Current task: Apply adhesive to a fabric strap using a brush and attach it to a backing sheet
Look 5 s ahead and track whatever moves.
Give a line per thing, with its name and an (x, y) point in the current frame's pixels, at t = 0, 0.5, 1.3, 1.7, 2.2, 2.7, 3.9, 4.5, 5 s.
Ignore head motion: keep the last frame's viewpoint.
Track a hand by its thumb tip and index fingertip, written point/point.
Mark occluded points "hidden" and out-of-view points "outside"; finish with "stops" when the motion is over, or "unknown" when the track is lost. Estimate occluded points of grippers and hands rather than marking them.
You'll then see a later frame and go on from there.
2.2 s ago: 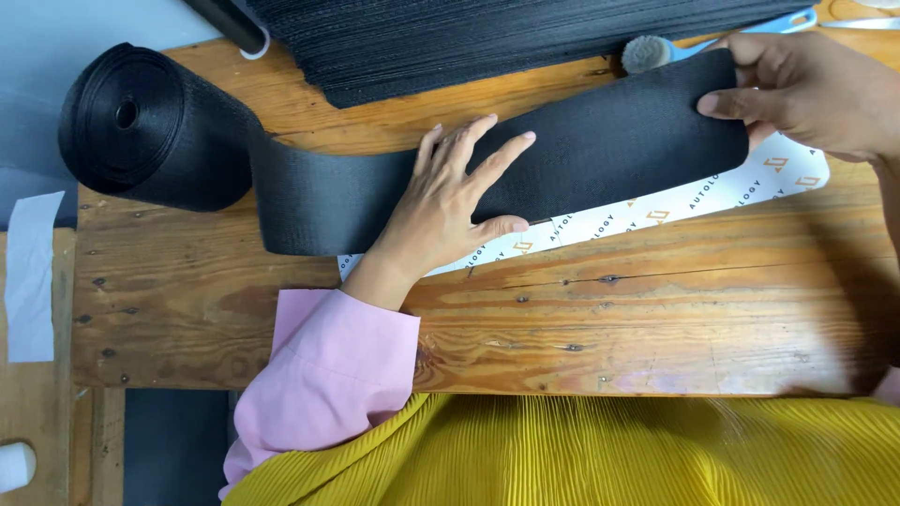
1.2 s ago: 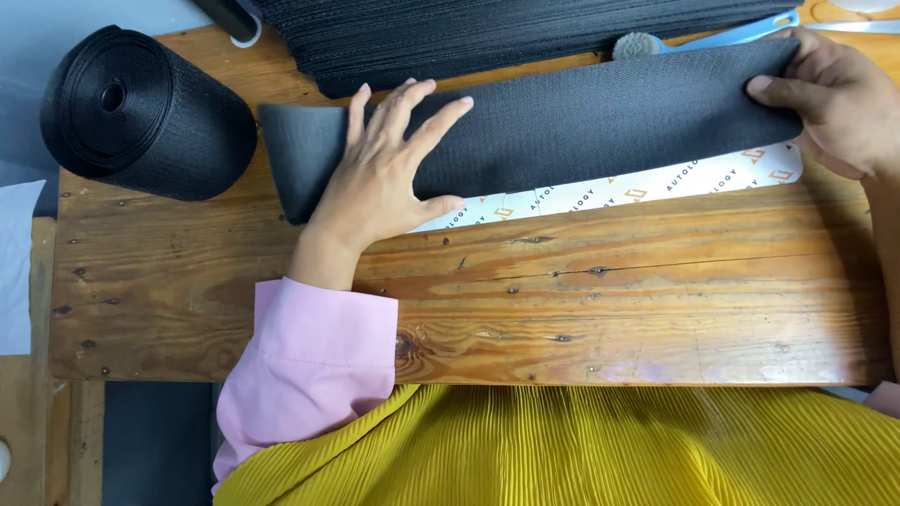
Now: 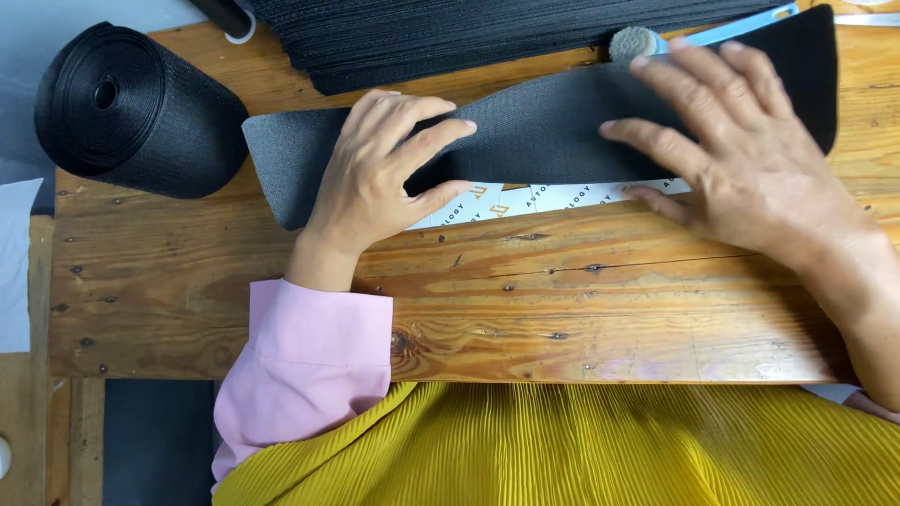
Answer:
left hand: (477, 176)/(469, 126) (477, 184)/(469, 142) (454, 195)/(434, 83) (441, 184)/(413, 122) (440, 175)/(410, 136) (445, 170)/(404, 145) (436, 171)/(423, 131) (438, 185)/(426, 126) (447, 185)/(420, 152)
right hand: (626, 190)/(613, 121) (650, 196)/(655, 102) (667, 128)/(679, 113) (665, 137)/(679, 74) (666, 134)/(671, 86) (659, 120)/(656, 97) (654, 132)/(651, 100) (625, 160)/(644, 84) (646, 124)/(648, 97)

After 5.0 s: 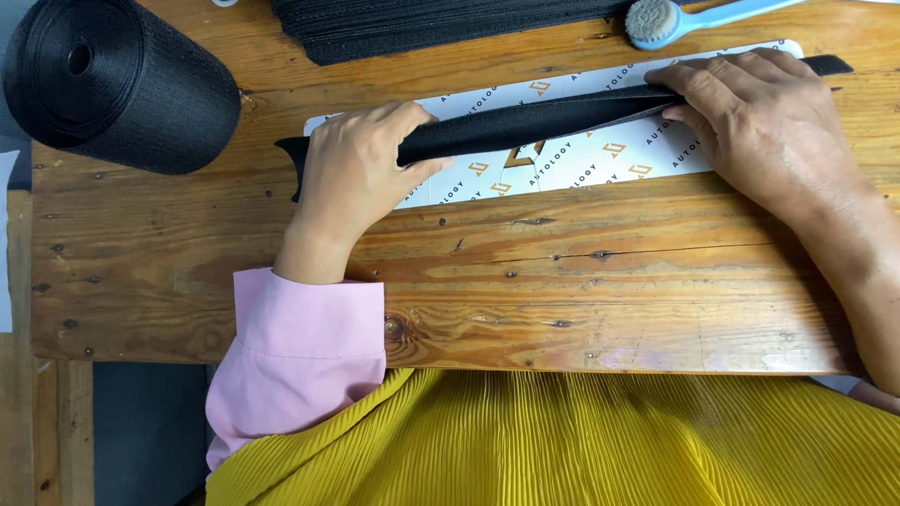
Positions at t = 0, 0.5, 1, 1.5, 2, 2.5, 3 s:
left hand: (451, 164)/(423, 128) (447, 148)/(419, 116) (445, 147)/(420, 111) (435, 132)/(412, 102) (447, 144)/(399, 122) (443, 129)/(397, 132) (445, 125)/(406, 125)
right hand: (663, 102)/(667, 73) (662, 102)/(661, 79) (675, 95)/(680, 72) (665, 106)/(675, 70) (654, 137)/(666, 80) (650, 108)/(673, 87) (650, 94)/(684, 85)

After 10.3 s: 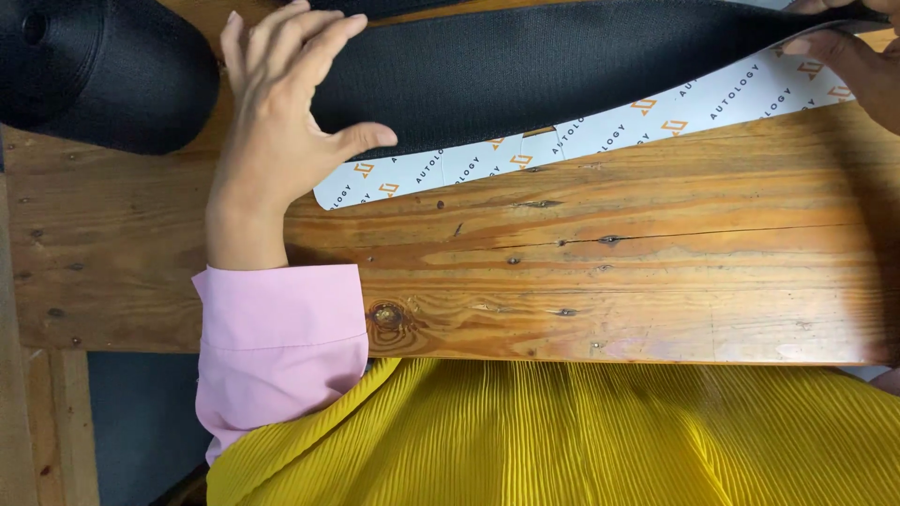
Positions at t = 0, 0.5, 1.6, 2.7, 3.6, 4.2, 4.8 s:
black fabric strap: (555, 65) (574, 61) (551, 75) (563, 70) (569, 63) (576, 57) (578, 73)
left hand: (401, 141)/(363, 21) (413, 136)/(402, 30) (472, 147)/(447, 17) (459, 122)/(438, 64) (418, 95)/(399, 72) (422, 82)/(398, 71) (425, 94)/(401, 94)

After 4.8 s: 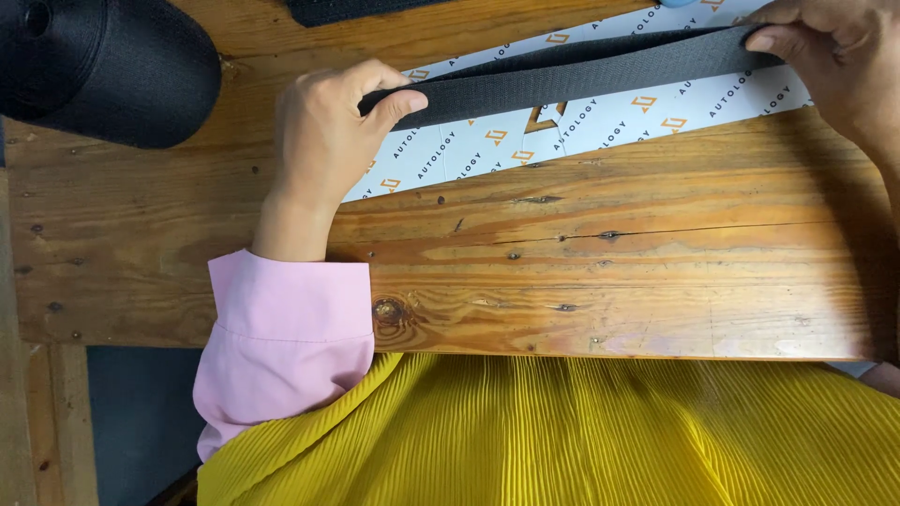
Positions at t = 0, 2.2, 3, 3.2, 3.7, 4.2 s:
black fabric strap: (577, 73) (585, 62) (586, 57) (585, 51) stops
left hand: (424, 93)/(401, 93) (419, 125)/(395, 76) (411, 121)/(396, 64) (411, 119)/(397, 58) (404, 121)/(381, 64) (401, 94)/(372, 73)
right hand: (756, 26)/(745, 31) (766, 55)/(780, 8) (780, 54)/(787, 58) (787, 57)/outside unknown

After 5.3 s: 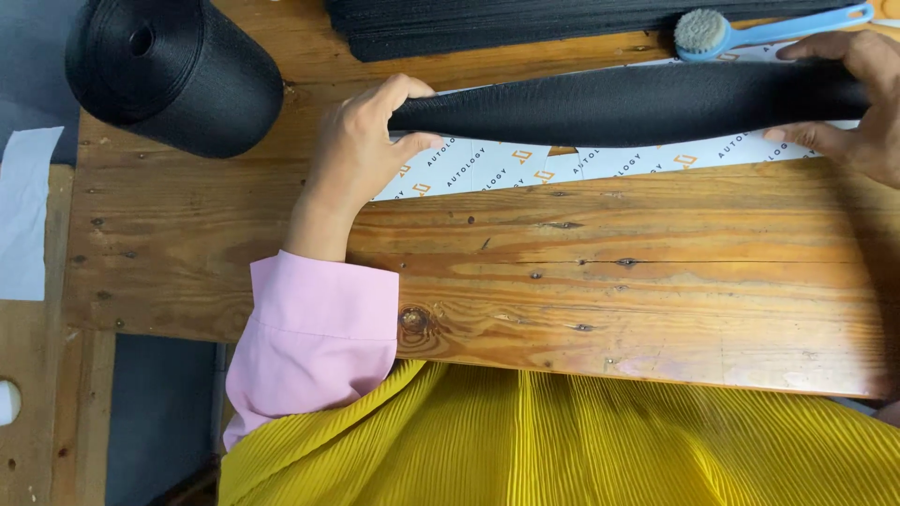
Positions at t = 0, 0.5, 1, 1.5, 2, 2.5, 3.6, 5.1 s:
left hand: (441, 142)/(425, 102) (441, 145)/(432, 93) (438, 141)/(429, 92) (440, 134)/(429, 105) (446, 140)/(428, 109) (439, 148)/(428, 105) (437, 144)/(425, 98) (495, 167)/(464, 85)
right hand: (773, 132)/(793, 52) (767, 135)/(779, 71) (784, 138)/(797, 80) (794, 124)/(809, 54) (797, 116)/(808, 65) (778, 149)/(793, 60) (793, 139)/(810, 101) (753, 162)/(770, 52)

